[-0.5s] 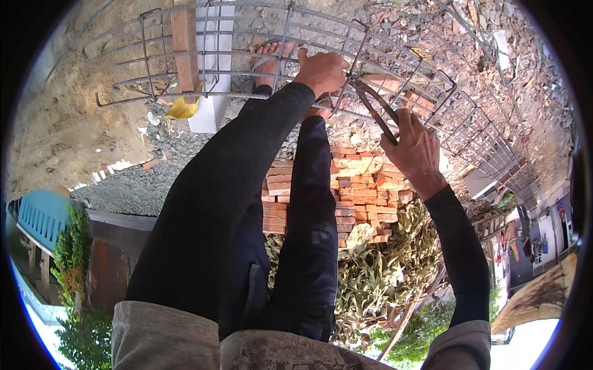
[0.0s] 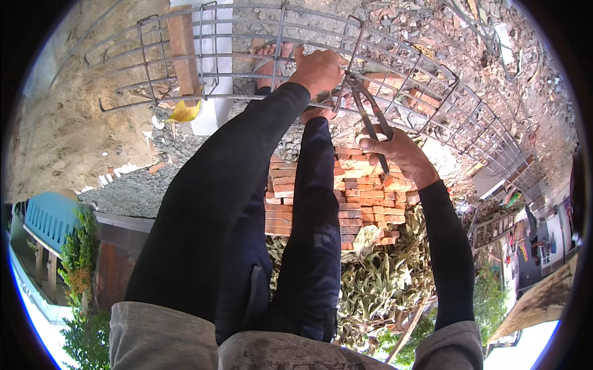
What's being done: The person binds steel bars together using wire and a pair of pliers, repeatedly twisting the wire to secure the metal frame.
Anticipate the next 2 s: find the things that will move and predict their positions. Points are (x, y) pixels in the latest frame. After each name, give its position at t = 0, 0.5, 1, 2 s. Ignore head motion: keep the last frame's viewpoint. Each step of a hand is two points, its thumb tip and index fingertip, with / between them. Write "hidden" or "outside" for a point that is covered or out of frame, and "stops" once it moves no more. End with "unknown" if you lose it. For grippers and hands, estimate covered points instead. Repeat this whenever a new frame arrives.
long steel pincer pliers: (370, 117) (371, 116) (358, 171) (416, 259)
left hand: (341, 70)/(343, 64) (334, 66)/(336, 58) (349, 103)/(344, 97) (150, 143)/(149, 130)
right hand: (370, 137)/(371, 133) (379, 123)/(368, 129) (352, 192)/(344, 169) (427, 258)/(426, 246)

